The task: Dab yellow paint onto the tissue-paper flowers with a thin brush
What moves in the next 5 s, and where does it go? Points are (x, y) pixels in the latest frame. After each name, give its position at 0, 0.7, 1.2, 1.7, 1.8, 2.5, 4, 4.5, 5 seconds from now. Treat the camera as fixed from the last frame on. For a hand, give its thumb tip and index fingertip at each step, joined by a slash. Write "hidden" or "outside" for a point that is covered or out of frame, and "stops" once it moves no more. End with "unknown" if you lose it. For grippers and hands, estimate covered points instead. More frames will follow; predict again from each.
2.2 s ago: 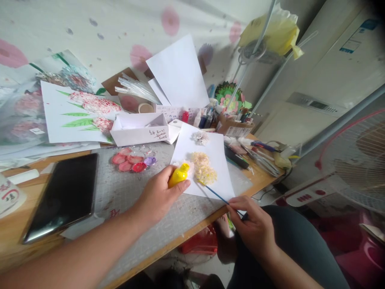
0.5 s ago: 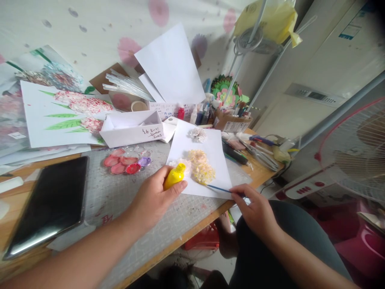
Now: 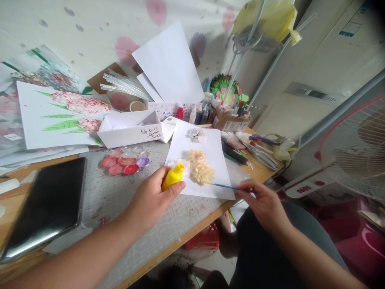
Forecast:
small yellow paint bottle: (173, 177) (172, 177) (172, 177) (173, 177) (172, 177) (172, 177) (152, 180) hidden hidden
thin blue paintbrush: (227, 187) (226, 186) (226, 185) (229, 184) (230, 181) (230, 169) (235, 128) (264, 136) (244, 147)
left hand: (184, 181)/(178, 179) (183, 180)/(177, 179) (183, 180)/(177, 179) (183, 180)/(176, 179) (183, 180)/(176, 180) (183, 180)/(176, 181) (159, 173)/(153, 175) unknown
right hand: (238, 190)/(237, 190) (233, 187)/(234, 189) (233, 186)/(233, 187) (236, 185)/(236, 186) (237, 184)/(237, 184) (238, 171)/(237, 171) (237, 142)/(234, 135) (271, 141)/(258, 138) (261, 136)/(253, 133)

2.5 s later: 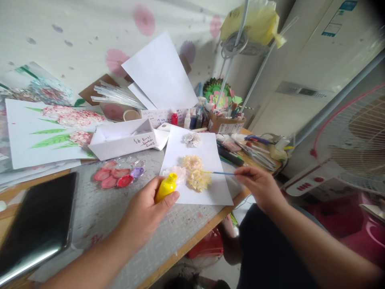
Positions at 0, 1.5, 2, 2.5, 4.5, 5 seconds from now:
small yellow paint bottle: (167, 187) (146, 192) hidden hidden hidden hidden
thin blue paintbrush: (227, 173) (228, 132) (255, 140) (239, 150) (229, 151) (220, 153)
left hand: (178, 190)/(172, 190) (153, 184)/(148, 186) unknown
right hand: (234, 175)/(234, 175) (231, 146)/(228, 139) (263, 144)/(251, 142) (255, 137)/(247, 135) (248, 136)/(245, 147) (237, 137)/(237, 147)

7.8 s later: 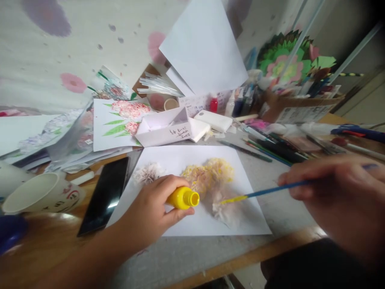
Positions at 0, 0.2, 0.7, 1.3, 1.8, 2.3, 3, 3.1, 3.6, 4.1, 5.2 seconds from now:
thin blue paintbrush: (292, 185) (281, 181) (265, 183) (272, 179) (263, 182) (263, 177) (266, 175) (265, 176) (259, 178) (258, 177) (266, 174)
right hand: (331, 169)/(306, 179) (307, 155)/(300, 168) (286, 160)/(277, 173) (284, 156)/(280, 169) (278, 159)/(270, 172) (279, 157)/(271, 172) (281, 155)/(275, 169) (279, 155)/(272, 169) (274, 158)/(265, 169) (275, 159)/(266, 171) (286, 156)/(277, 169)

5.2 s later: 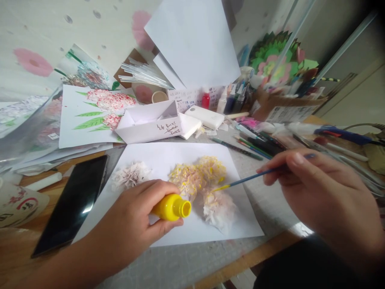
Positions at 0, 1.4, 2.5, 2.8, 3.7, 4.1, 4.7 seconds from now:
small yellow paint bottle: (171, 207) (170, 208) (168, 206) (168, 207) (169, 208) (175, 206) (180, 203)
thin blue paintbrush: (260, 174) (266, 179) (282, 181) (291, 182) (276, 205) (253, 216) (253, 212)
left hand: (177, 213)/(174, 203) (179, 215)/(175, 200) (185, 215)/(173, 199) (185, 216)/(173, 198) (176, 213)/(173, 201) (178, 214)/(179, 199) (180, 214)/(177, 201)
right hand: (282, 154)/(272, 168) (282, 162)/(269, 173) (293, 165)/(282, 184) (301, 170)/(288, 188) (287, 222)/(268, 214) (299, 258)/(266, 233) (278, 227)/(256, 215)

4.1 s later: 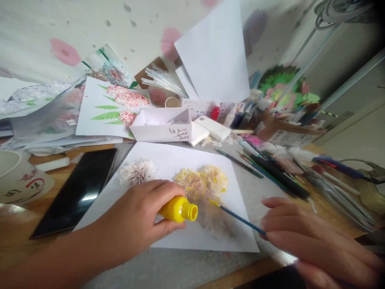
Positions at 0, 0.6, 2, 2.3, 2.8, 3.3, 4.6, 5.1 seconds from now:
small yellow paint bottle: (177, 209) (183, 206) (184, 205) (184, 205) (189, 203) (185, 201) (182, 203) (178, 204)
thin blue paintbrush: (256, 229) (257, 225) (249, 200) (247, 202) (250, 206) (253, 209) (246, 206) (244, 208)
left hand: (179, 217)/(182, 203) (180, 217)/(181, 204) (180, 216)/(181, 200) (182, 218)/(181, 200) (191, 221)/(187, 194) (187, 215)/(184, 193) (180, 212)/(181, 197) (179, 211)/(181, 198)
right hand: (297, 274)/(267, 247) (280, 242)/(259, 228) (268, 180)/(260, 187) (268, 181)/(260, 188) unknown

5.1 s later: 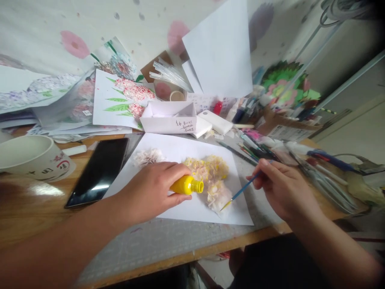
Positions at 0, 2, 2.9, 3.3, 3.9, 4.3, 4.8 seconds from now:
thin blue paintbrush: (244, 189) (254, 192) (260, 186) (258, 185) (262, 182) (263, 186) (257, 190)
left hand: (186, 192)/(188, 181) (188, 201)/(190, 184) (187, 195)/(189, 183) stops
right hand: (258, 158)/(256, 174) (277, 190)/(264, 189) (279, 166)/(270, 178) (275, 169)/(264, 179) (279, 164)/(266, 177) (281, 166)/(270, 178) (273, 168)/(265, 180)

